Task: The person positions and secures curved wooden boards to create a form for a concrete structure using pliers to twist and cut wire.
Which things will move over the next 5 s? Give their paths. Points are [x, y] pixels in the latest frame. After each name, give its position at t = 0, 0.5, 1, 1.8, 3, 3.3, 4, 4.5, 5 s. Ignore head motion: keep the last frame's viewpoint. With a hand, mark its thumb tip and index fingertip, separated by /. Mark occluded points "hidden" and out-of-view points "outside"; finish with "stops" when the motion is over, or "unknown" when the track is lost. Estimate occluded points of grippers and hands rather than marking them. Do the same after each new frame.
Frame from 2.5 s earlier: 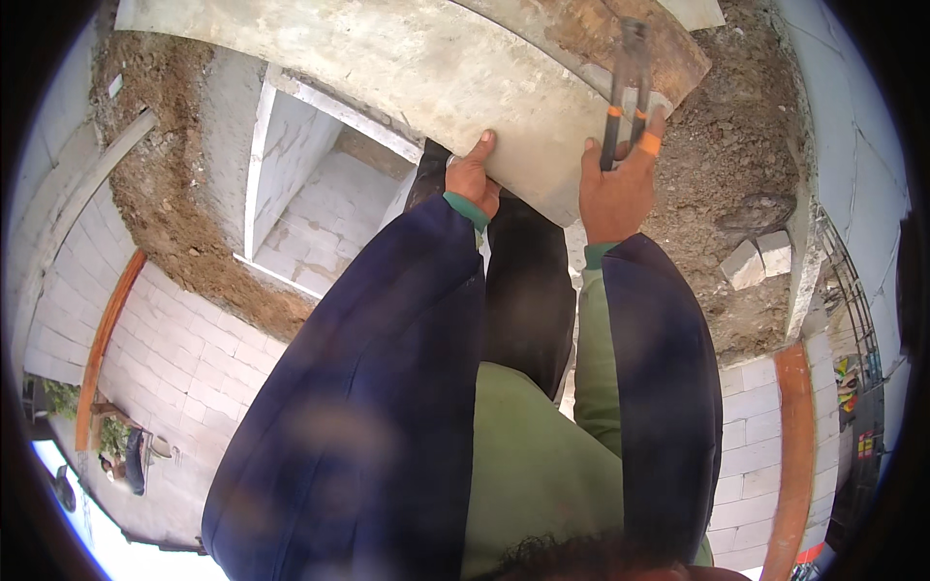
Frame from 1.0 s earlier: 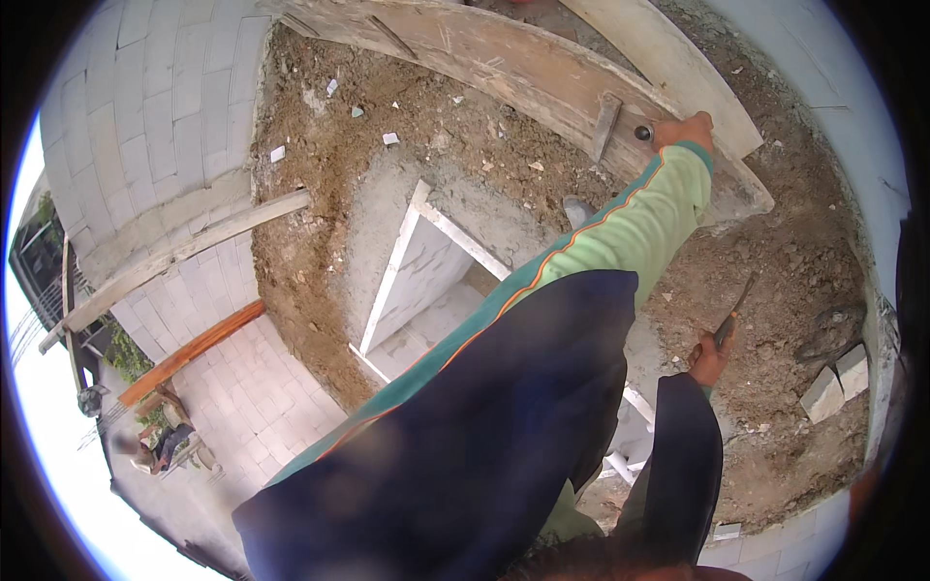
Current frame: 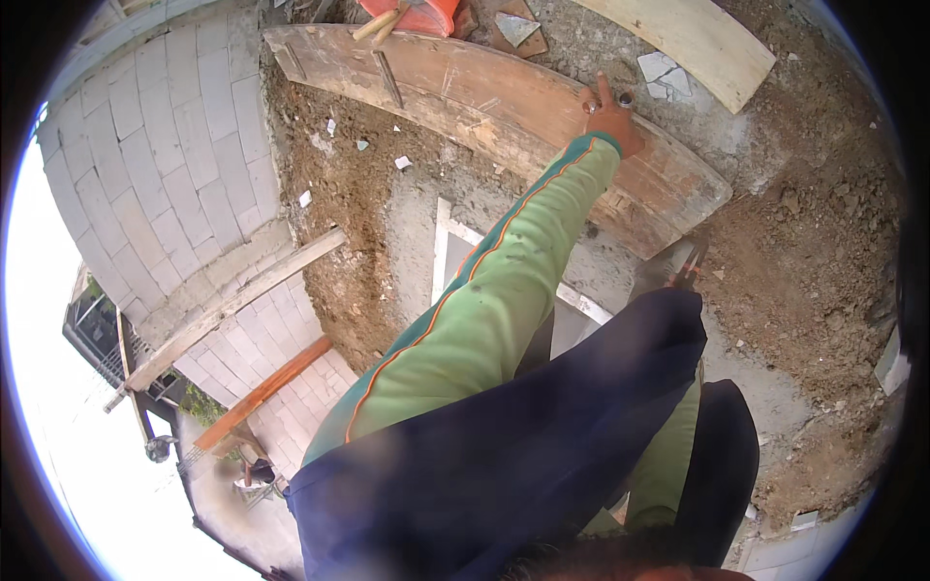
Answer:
pliers with orange-banded black handles: [689, 267] [693, 245] [690, 244] [622, 264] [645, 246] [618, 98] [644, 143] [632, 91] [637, 261]
orange bucket with hand tools: [414, 12] [422, 6] outside outside outside stops
left hand: [634, 145]/[628, 96] outside outside [497, 17]/[471, 15] [573, 106]/[555, 130] [587, 114]/[564, 138] [586, 111]/[561, 134] [593, 99]/[571, 122] [637, 144]/[585, 104]
right hand: [674, 283]/[677, 270] [674, 256]/[676, 254] [669, 252]/[669, 254] [608, 272]/[612, 267] [621, 283]/[634, 261] [618, 146]/[624, 122] [634, 207]/[632, 171] [614, 105]/[631, 88] [622, 271]/[629, 267]

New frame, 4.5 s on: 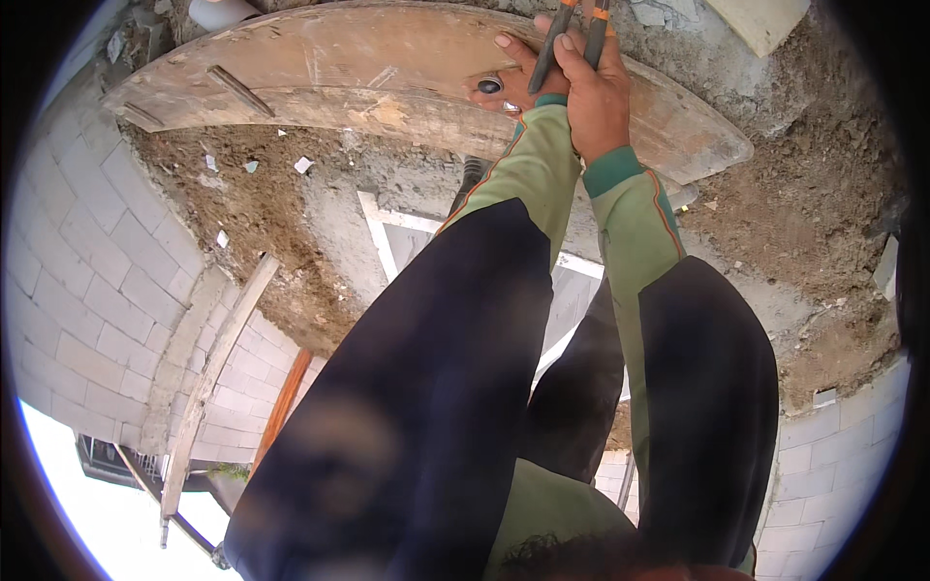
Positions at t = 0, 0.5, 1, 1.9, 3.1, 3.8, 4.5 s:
pliers with orange-banded black handles: [584, 12] [621, 228] [594, 210] hidden outside [718, 93] [578, 159]
left hand: [507, 31]/[479, 68] [583, 73]/[492, 37] [496, 35]/[470, 86] [511, 41]/[470, 92] [460, 244]/[459, 229] [484, 274]/[461, 243] [477, 273]/[456, 246]
right hand: [561, 43]/[576, 6] [608, 250]/[612, 235] [587, 231]/[589, 217] [588, 256]/[589, 244] outside [697, 122]/[716, 109] [571, 190]/[566, 181]

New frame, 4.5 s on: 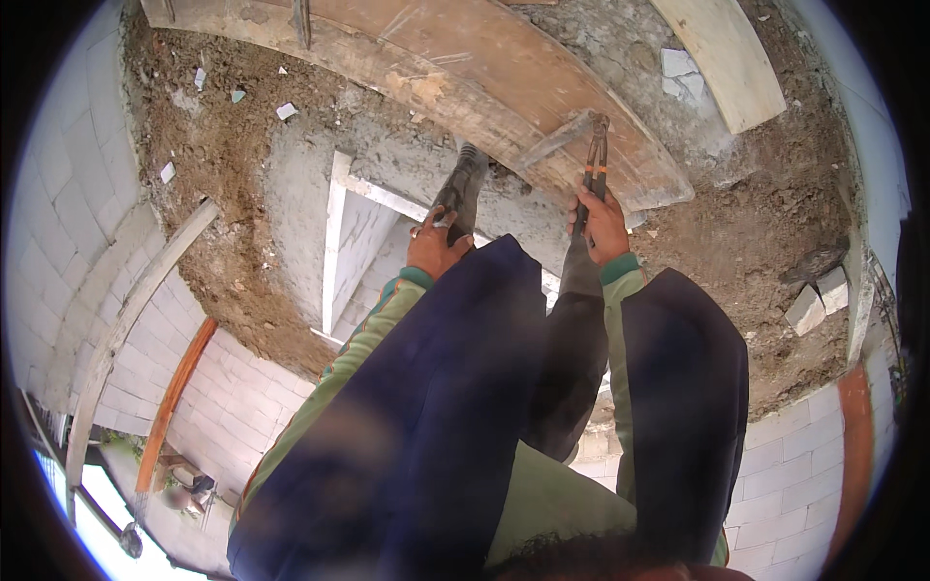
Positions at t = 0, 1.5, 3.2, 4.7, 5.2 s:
pliers with orange-banded black handles: [596, 167] [579, 142] [523, 106] [582, 134] [578, 130]
left hand: [470, 241]/[450, 215] [454, 241]/[446, 197] [445, 245]/[439, 207] [559, 158]/[561, 160] [567, 163]/[566, 165]
right hand: [586, 187]/[579, 181] [566, 176]/[571, 156] [467, 108]/[492, 111] [592, 147]/[568, 144] [587, 146]/[562, 139]

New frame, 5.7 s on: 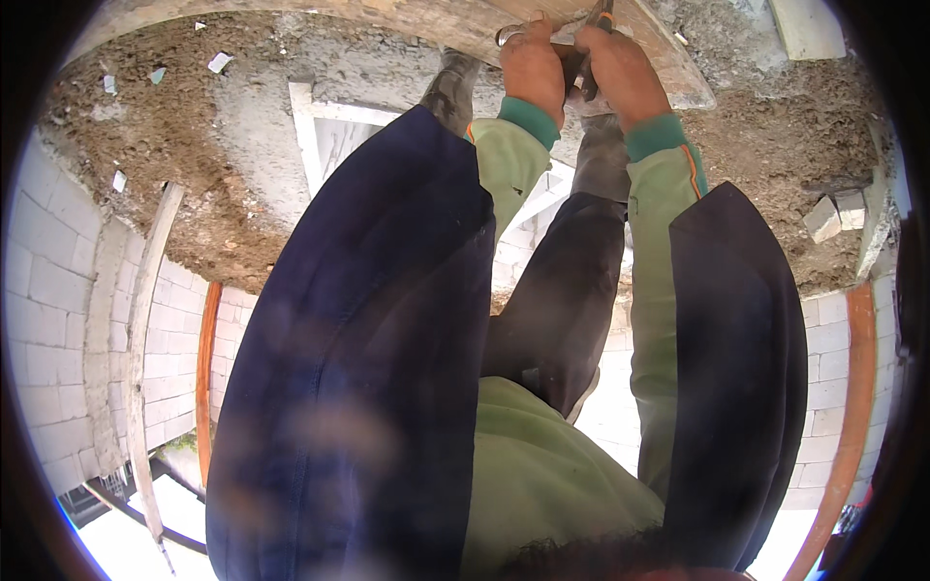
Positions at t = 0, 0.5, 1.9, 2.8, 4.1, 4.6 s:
pliers with orange-banded black handles: [599, 26] [597, 4] [604, 27] [616, 79] [624, 47] hidden
left hand: [552, 18]/[569, 34] [614, 23]/[567, 34] [654, 71]/[609, 60] [466, 192]/[434, 128] [462, 170]/[429, 112] [451, 163]/[431, 122]
right hand: [585, 38]/[579, 50] [603, 14]/[580, 19] [596, 54]/[587, 46] [579, 61]/[589, 61] [597, 83]/[616, 53] [520, 223]/[530, 184]

